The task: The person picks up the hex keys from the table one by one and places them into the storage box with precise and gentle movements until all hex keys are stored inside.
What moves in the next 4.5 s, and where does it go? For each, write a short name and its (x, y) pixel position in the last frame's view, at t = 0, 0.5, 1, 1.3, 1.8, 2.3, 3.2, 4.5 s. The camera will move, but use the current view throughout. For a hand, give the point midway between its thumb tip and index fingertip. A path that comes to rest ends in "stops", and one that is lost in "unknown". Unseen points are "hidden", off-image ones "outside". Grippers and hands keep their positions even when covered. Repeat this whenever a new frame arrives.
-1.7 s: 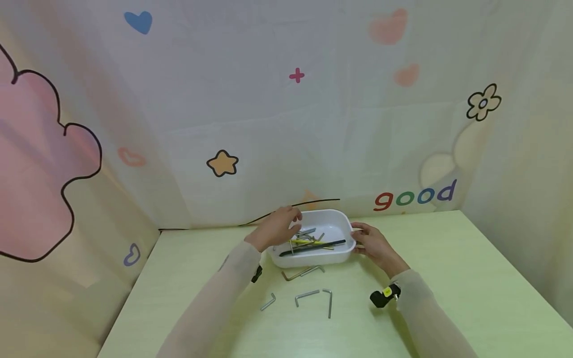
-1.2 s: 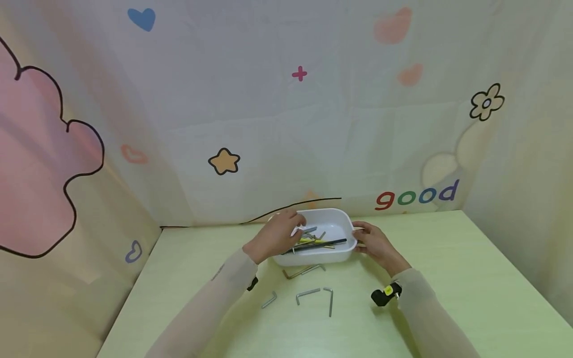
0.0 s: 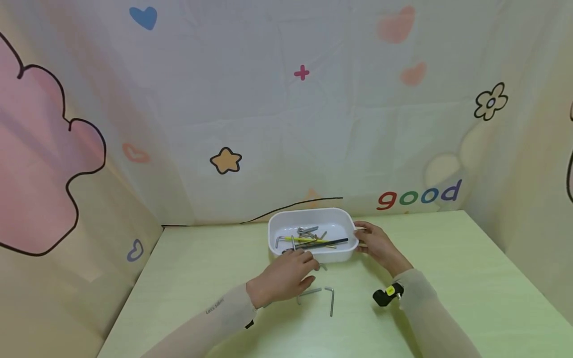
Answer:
medium silver hex key: (310, 292) (310, 292) (314, 292) (317, 291) (316, 299) (314, 301) (308, 280) hidden
left hand: (317, 268) (317, 282) (314, 287) (312, 287) (312, 286) (309, 284) (302, 269) (296, 249)

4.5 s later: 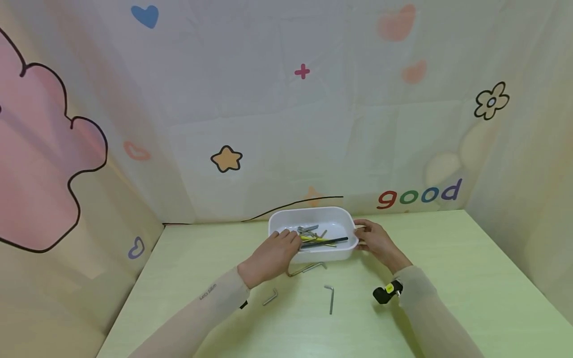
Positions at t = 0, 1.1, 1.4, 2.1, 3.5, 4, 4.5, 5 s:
left hand: (296, 247) (302, 225) (305, 221) (306, 215) (307, 218) (303, 216) (301, 222) (295, 233)

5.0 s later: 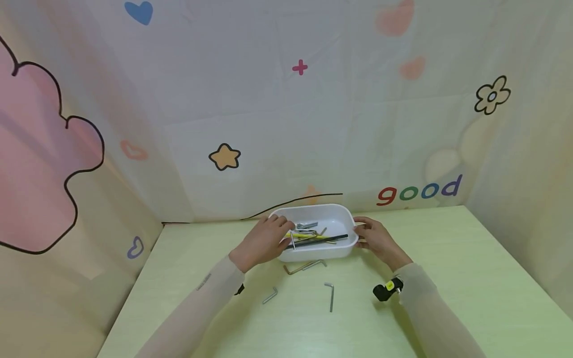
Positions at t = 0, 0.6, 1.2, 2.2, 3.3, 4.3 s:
short silver hex key: (270, 296) (270, 296) (270, 296) (274, 293) (278, 291) (280, 261)
left hand: (295, 231) (290, 244) (282, 267) (277, 287) (276, 279) (279, 255)

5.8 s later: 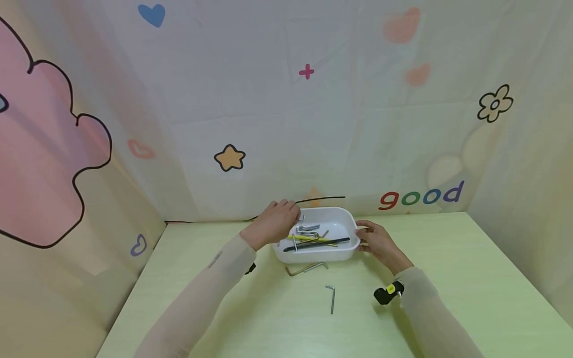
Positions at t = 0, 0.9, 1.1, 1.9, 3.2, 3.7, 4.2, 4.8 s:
left hand: (298, 218) (303, 215) (303, 216) (305, 219) (310, 225) (315, 233) (318, 241) (326, 260)

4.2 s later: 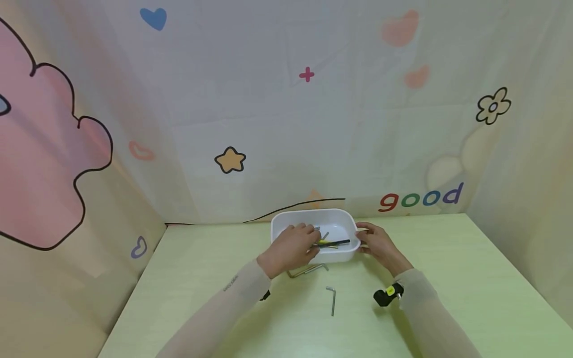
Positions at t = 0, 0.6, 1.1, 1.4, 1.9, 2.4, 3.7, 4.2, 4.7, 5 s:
long silver hex key: (334, 300) (334, 300) (334, 300) (334, 300) (334, 293) (335, 294) (327, 278) (322, 261) (317, 247) (314, 237)
left hand: (319, 242) (327, 262) (329, 282) (331, 288) (328, 286) (327, 284) (320, 268) (314, 253) (310, 239) (308, 230)

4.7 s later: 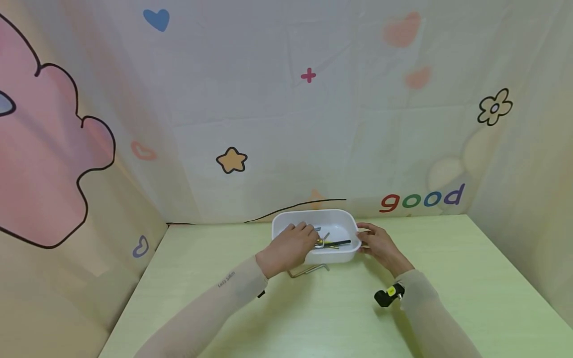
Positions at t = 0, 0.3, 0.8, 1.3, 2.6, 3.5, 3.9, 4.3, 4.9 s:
long silver hex key: (318, 247) (315, 237) (311, 226) hidden (310, 224) (305, 242) stops
left hand: (311, 239) (309, 231) (305, 223) (304, 219) (305, 220) (307, 219) (311, 220) (315, 223) (315, 235)

